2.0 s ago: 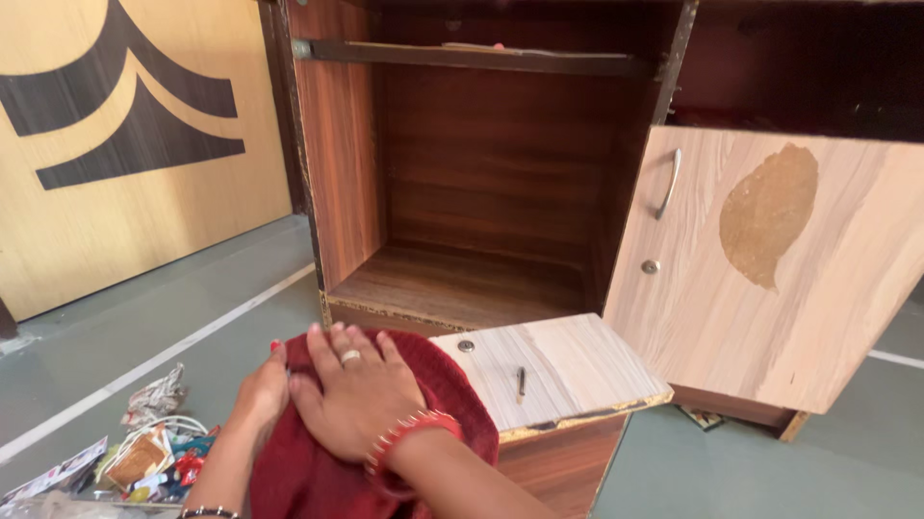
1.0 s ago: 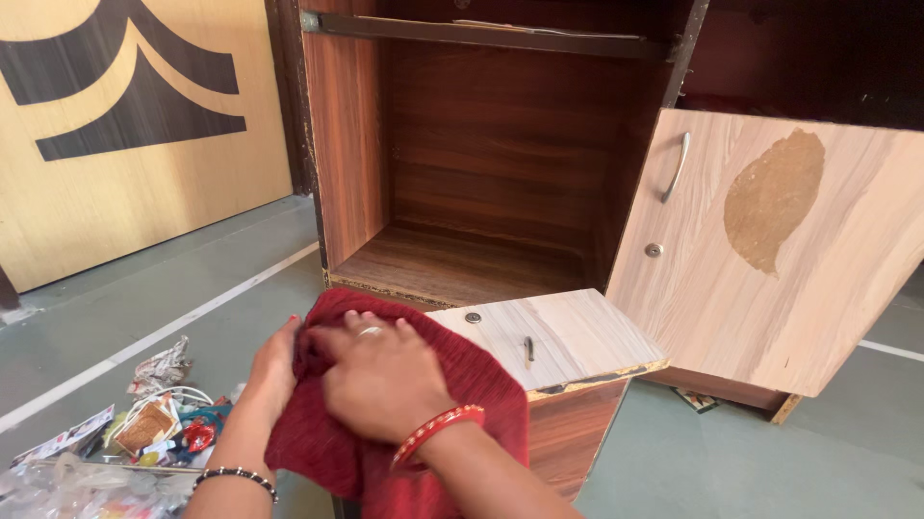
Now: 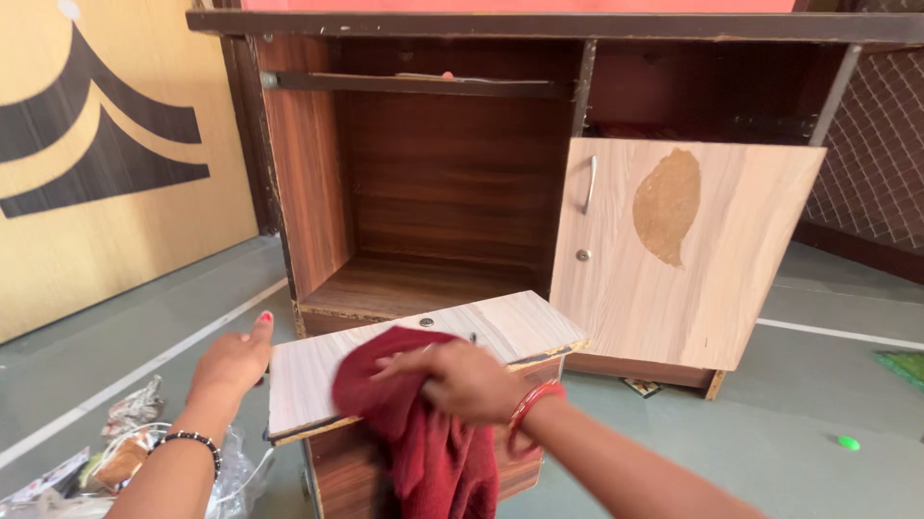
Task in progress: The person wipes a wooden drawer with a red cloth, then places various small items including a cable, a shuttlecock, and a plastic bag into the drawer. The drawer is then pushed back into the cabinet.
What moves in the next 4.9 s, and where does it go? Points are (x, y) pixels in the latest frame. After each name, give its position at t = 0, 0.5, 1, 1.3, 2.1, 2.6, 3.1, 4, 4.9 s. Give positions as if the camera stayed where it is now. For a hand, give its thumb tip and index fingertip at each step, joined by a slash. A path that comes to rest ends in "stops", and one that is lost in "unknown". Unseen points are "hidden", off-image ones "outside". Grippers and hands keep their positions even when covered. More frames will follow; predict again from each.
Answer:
red cloth: (422, 425) (484, 376) (363, 452) (385, 463) (552, 307) (462, 352) (470, 365) (440, 368) (399, 384)
wooden drawer: (426, 386) (426, 386) (426, 386) (426, 386) (426, 386) (416, 392) (422, 392) (402, 406) (423, 397)
left hand: (268, 317)/(259, 352) (470, 409)/(422, 384) (369, 240)/(368, 288) (347, 307)/(289, 371) (352, 320)/(337, 320) (348, 350)/(342, 343) (319, 334)/(317, 350) (272, 360)/(274, 381) (251, 360)/(268, 387)
right hand: (437, 388)/(379, 371) (436, 217)/(424, 224) (440, 373)/(442, 344) (496, 266)/(508, 274) (582, 155)/(558, 174) (396, 342)/(414, 310) (428, 332)/(429, 318) (388, 334)/(403, 311) (306, 374)/(322, 343)

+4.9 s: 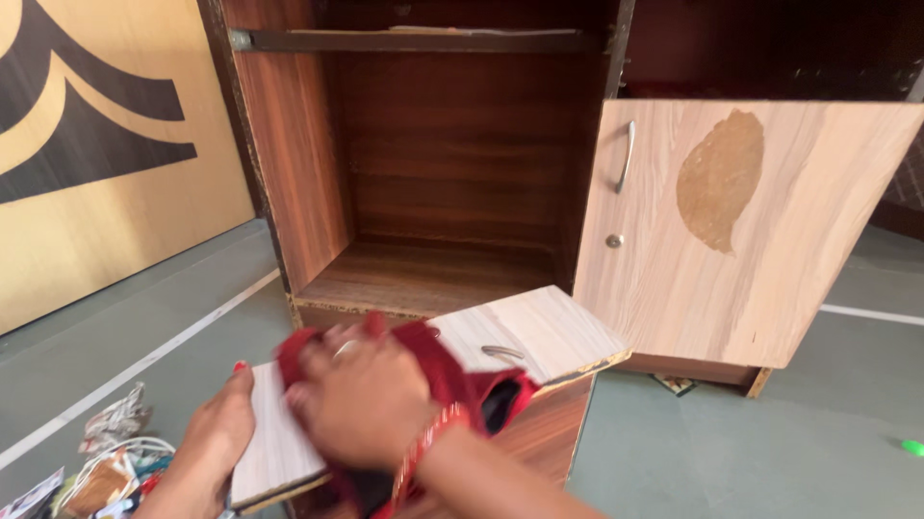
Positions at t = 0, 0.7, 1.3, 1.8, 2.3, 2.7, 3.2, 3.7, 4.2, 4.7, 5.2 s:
red cloth: (411, 404) (363, 421) (516, 374) (521, 368) (512, 342) (475, 343) (496, 340) (413, 481) (458, 504) (494, 466) (515, 499)
wooden drawer: (440, 411) (464, 410) (455, 435) (464, 403) (468, 375) (494, 380) (542, 417) outside outside (533, 471) (523, 488)
left hand: (239, 369)/(262, 396) (201, 362)/(244, 412) (264, 351)/(245, 355) (373, 341)/(354, 361) (356, 298)/(358, 340) (324, 297)/(308, 324) (362, 292)/(347, 301) (394, 325)/(374, 344) (427, 348)/(406, 334) (439, 375)/(408, 339) (456, 394)/(408, 340)
right hand: (296, 397)/(317, 353) (308, 492)/(296, 415) (496, 345)/(509, 306) (493, 306)/(497, 293) (447, 294)/(481, 286) (379, 378)/(376, 327) (495, 279)/(516, 306) (388, 474)/(442, 429) (496, 474)/(494, 476) (556, 419)/(543, 417) (550, 434)/(523, 432)

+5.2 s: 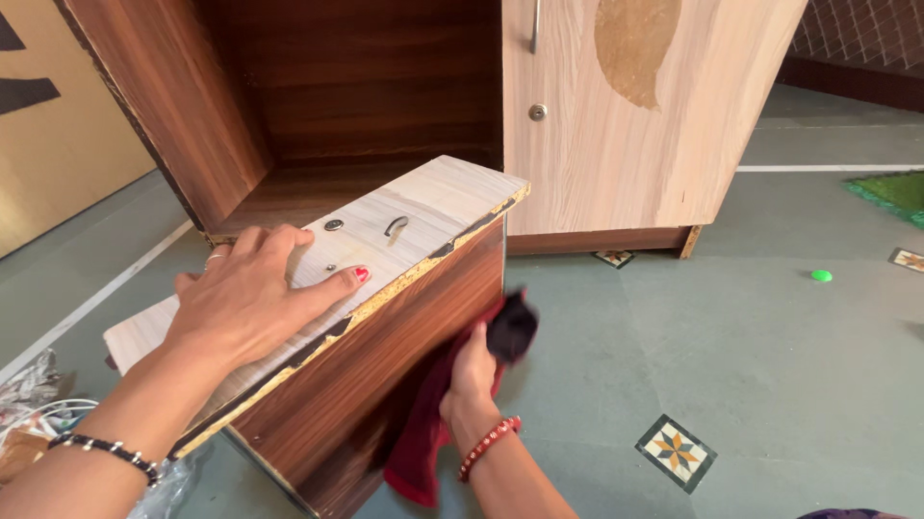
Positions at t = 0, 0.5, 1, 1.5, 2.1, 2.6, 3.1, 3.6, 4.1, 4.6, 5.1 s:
red cloth: (455, 389) (450, 364) (282, 441) (391, 396) (512, 280) (513, 289) (510, 299) (494, 328) (495, 335) (507, 364) (520, 377)
wooden drawer: (346, 317) (345, 318) (344, 316) (341, 322) (351, 285) (384, 262) (399, 259) (376, 277) (385, 281) (367, 286) (357, 290)
left hand: (357, 287)/(302, 244) (355, 292)/(297, 246) (355, 282)/(293, 235) (351, 293)/(303, 244) (344, 261)/(330, 205) (542, 207)/(493, 176) (541, 265)/(523, 237) (556, 227)/(483, 186) (553, 220)/(486, 182) (562, 213)/(491, 185) (564, 210)/(502, 200)
right hand: (482, 322)/(459, 327) (464, 312)/(459, 328) (326, 405)/(315, 413) (399, 355)/(399, 335) (505, 288)/(509, 262) (510, 279)/(503, 253) (507, 300)/(493, 277) (488, 329)/(491, 306) (493, 331)/(496, 324) (513, 336)/(504, 342) (526, 338)/(531, 317)

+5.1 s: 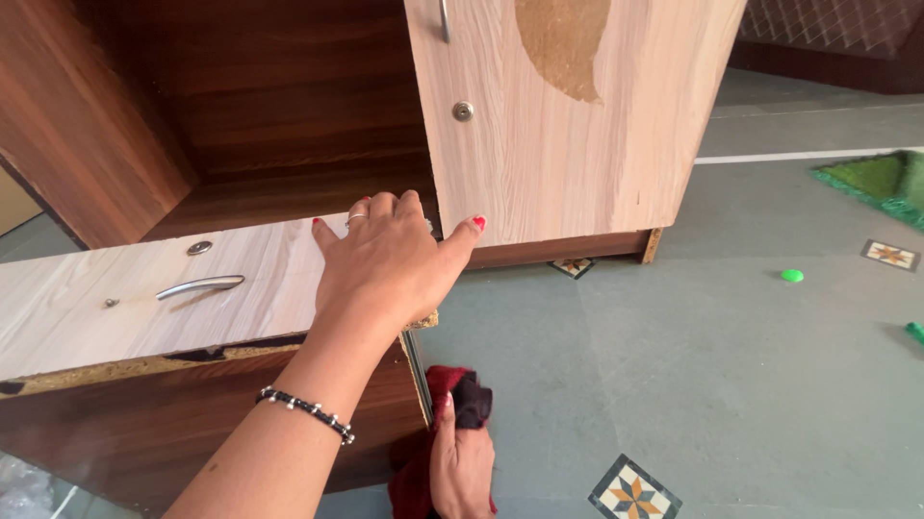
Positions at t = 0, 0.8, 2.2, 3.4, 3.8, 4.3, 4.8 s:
red cloth: (445, 425) (435, 400) (443, 421) (447, 444) (433, 342) (437, 349) (432, 362)
wooden drawer: (202, 346) (185, 348) (239, 338) (262, 330) stops
left hand: (472, 226)/(409, 214) (460, 211)/(405, 210) (453, 222)/(391, 193) (439, 230)/(388, 203) (440, 217)/(382, 201) (439, 205)/(380, 203) (434, 209)/(375, 202)
right hand: (449, 378)/(460, 348) (401, 379)/(398, 325) (416, 409)/(426, 346) (459, 422)/(451, 377) (395, 385)/(421, 320) (431, 354)/(428, 326) (420, 362)/(419, 348)

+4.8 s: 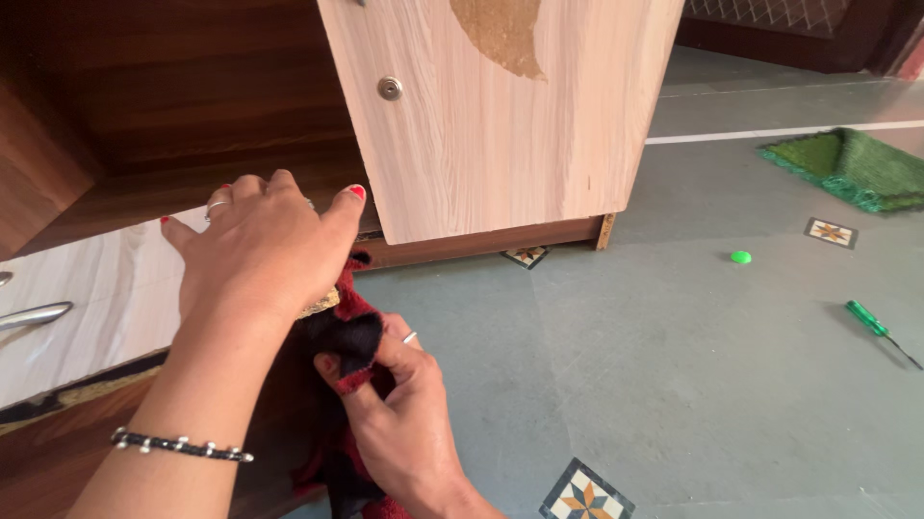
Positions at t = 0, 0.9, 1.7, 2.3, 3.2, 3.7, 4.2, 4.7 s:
red cloth: (346, 375) (354, 398) (347, 370) (349, 359) (368, 401) (373, 407) (376, 436) (372, 412)
wooden drawer: (115, 353) (110, 343) (100, 350) (98, 352) (94, 352) (93, 352) (71, 369) (60, 375)
left hand: (342, 195)/(275, 189) (336, 187)/(273, 187) (339, 187)/(272, 185) (339, 190)/(262, 176) (338, 223)/(269, 183) (338, 236)/(288, 180) (348, 230)/(285, 185) (350, 222)/(289, 182)
right hand: (332, 375)/(332, 360) (365, 398)/(358, 365) (332, 382)/(329, 306) (341, 367)/(329, 325) (364, 391)/(373, 397) (365, 399)/(376, 404) (361, 403)/(365, 395) (351, 374)/(356, 366)

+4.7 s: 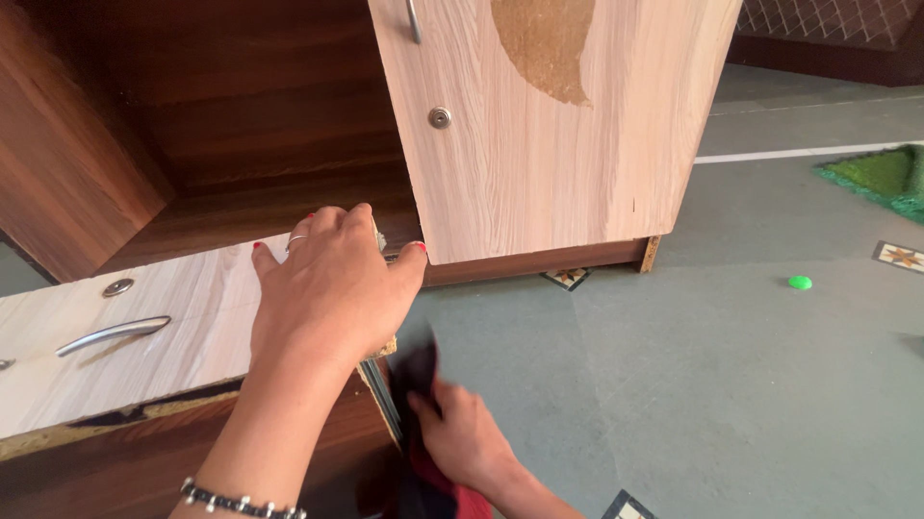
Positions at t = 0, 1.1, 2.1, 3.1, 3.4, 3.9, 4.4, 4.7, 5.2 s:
red cloth: (426, 425) (418, 342) (347, 354) outside outside (92, 438) (330, 449) (185, 504) (292, 503)
wooden drawer: (173, 382) (133, 390) (106, 429) (113, 390) (167, 370) (129, 404) (133, 411) (87, 361) (125, 372)
left hand: (414, 248)/(358, 210) (268, 364)/(265, 211) outside/(7, 386) outside/(14, 368) outside/(45, 349) (30, 340)/(54, 356) outside/(158, 269) outside/(197, 333) outside/(202, 287)
right hand: (407, 388)/(411, 380) (385, 350)/(415, 303) (327, 423)/(346, 352) outside outside (213, 484)/(128, 501) (321, 451)/(317, 429) outside outside/(277, 516)

